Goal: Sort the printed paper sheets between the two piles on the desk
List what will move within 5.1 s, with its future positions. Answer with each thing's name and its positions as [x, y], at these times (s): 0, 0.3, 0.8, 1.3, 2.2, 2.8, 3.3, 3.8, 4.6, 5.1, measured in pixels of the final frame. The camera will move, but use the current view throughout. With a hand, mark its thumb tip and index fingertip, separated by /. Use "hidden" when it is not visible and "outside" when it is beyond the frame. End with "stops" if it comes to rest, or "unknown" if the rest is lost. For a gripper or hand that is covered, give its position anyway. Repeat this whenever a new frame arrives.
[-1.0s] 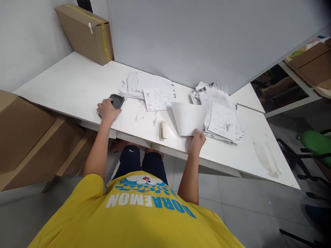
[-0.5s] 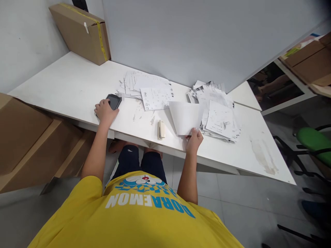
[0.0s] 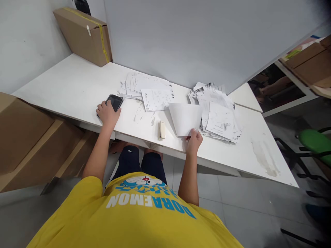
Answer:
printed form sheets: [185, 119] [185, 119] [185, 119] [185, 119] [185, 119] [186, 120] [189, 118] [169, 134] [179, 142] [185, 146]
left hand: [120, 109]/[110, 101] [119, 108]/[110, 101] [119, 108]/[108, 102] [119, 109]/[108, 101] [120, 108]/[109, 101] [116, 105]/[109, 97] [120, 103]/[109, 94] [161, 131]/[162, 132] [164, 141]/[164, 142] [169, 143]/[167, 145]
right hand: [193, 127]/[191, 134] [193, 127]/[191, 134] [193, 127]/[190, 133] [194, 127]/[191, 133] [194, 127]/[190, 134] [194, 126]/[191, 133] [198, 127]/[192, 133] [155, 148]/[153, 139] [194, 157]/[199, 155] [204, 161]/[208, 160]

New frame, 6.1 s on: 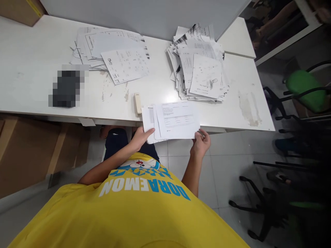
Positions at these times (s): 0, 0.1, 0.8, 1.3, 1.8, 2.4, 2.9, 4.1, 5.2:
printed form sheets: [179, 121] [179, 121] [181, 121] [185, 122] [185, 118] [185, 117] [168, 128] [190, 110] [164, 130]
sheets with a dense gray text block: [149, 123] [149, 123] [151, 122] [152, 123] [118, 79] [100, 73] stops
sheets with a blank white back: hidden hidden hidden hidden [149, 96] [123, 66] stops
left hand: [158, 130]/[155, 126] [158, 130]/[156, 127] [155, 129]/[156, 125] [155, 130]/[156, 126] [130, 93]/[124, 90] [103, 80]/[82, 74] [158, 133]/[158, 130] [165, 117]/[168, 110] [139, 128]/[141, 119]
right hand: [196, 132]/[200, 130] [196, 132]/[200, 130] [199, 132]/[202, 130] [204, 134]/[208, 132] [203, 132]/[206, 131] [201, 128]/[203, 130] [187, 135]/[190, 132] [193, 114]/[196, 115] [181, 130]/[183, 123]

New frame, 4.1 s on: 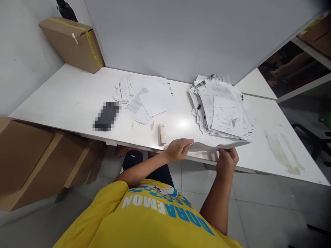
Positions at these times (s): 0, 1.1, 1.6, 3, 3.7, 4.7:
printed form sheets: [217, 145] [187, 160] [185, 157] [226, 111] stops
left hand: [191, 149]/[193, 142] [162, 154]/[164, 146] [159, 147]/[169, 139] [157, 147]/[169, 141] [138, 113]/[127, 102] [133, 110]/[134, 105]
right hand: [220, 150]/[223, 150] [207, 164]/[207, 156] [204, 162]/[206, 153] [214, 116]/[214, 113] [158, 117]/[163, 105] [159, 119]/[162, 108]

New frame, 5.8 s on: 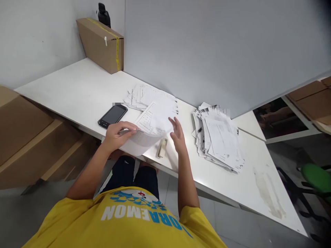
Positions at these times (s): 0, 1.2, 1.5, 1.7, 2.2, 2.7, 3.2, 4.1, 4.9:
sheets with a dense gray text block: [144, 138] [196, 167] [200, 170] [201, 170] [200, 165] [197, 163] [200, 163] [195, 160] [198, 163]
left hand: [137, 132]/[135, 132] [127, 117]/[118, 105] [123, 110]/[116, 103] [115, 110]/[115, 102] [114, 113]/[114, 103] [115, 114]/[115, 104] [111, 116]/[115, 105] [113, 114]/[115, 108] [114, 113]/[116, 107]
right hand: [170, 131]/[173, 117] [205, 173]/[208, 170] [210, 178]/[214, 172] [212, 181]/[215, 176] [210, 179]/[214, 174] [208, 177]/[211, 173] [208, 175]/[213, 173] [201, 169]/[206, 168] [205, 174]/[209, 173]

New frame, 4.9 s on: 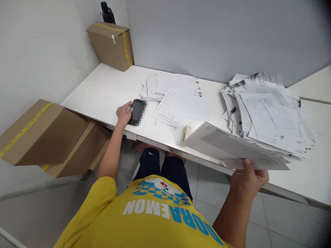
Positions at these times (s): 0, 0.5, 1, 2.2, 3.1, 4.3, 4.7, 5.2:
sheets with a dense gray text block: [232, 147] [236, 149] [236, 150] [208, 168] [207, 163] [286, 116] [279, 118] [282, 115]
sheets with a blank white back: [186, 106] [186, 106] [186, 106] [186, 106] [186, 106] [186, 106] [186, 106] [197, 106]
left hand: [131, 108]/[132, 102] [132, 108]/[131, 100] [132, 108]/[132, 102] [185, 161]/[180, 147] [185, 150]/[188, 134] [188, 147]/[191, 133] [164, 115]/[161, 104] [177, 102]/[171, 96]
right hand: [242, 159]/[249, 159] [245, 162]/[253, 160] [245, 162]/[253, 161] [225, 168]/[230, 161] [228, 163]/[231, 158] [309, 130]/[308, 129] [278, 128]/[299, 139] [272, 128]/[284, 126]

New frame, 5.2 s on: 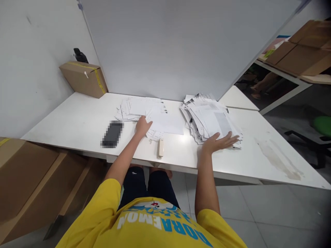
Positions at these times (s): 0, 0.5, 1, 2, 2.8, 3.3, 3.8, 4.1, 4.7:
sheets with a blank white back: [167, 123] [168, 120] [172, 124] [175, 119] [176, 120] [177, 122] [187, 127] [187, 166] [182, 171]
left hand: [151, 122]/[146, 118] [158, 121]/[158, 116] [159, 124]/[164, 120] [157, 117]/[156, 121] [157, 126]/[161, 119] [164, 128]/[164, 127] [160, 125]/[164, 124] [170, 147]/[170, 148] [166, 141]/[166, 143]
right hand: [218, 132]/[226, 130] [179, 134]/[180, 125] [182, 122]/[191, 113] [194, 120]/[194, 120] [190, 118]/[190, 121] [187, 118]/[187, 118] [201, 134]/[201, 132] [203, 168]/[202, 164] [199, 172]/[198, 169]

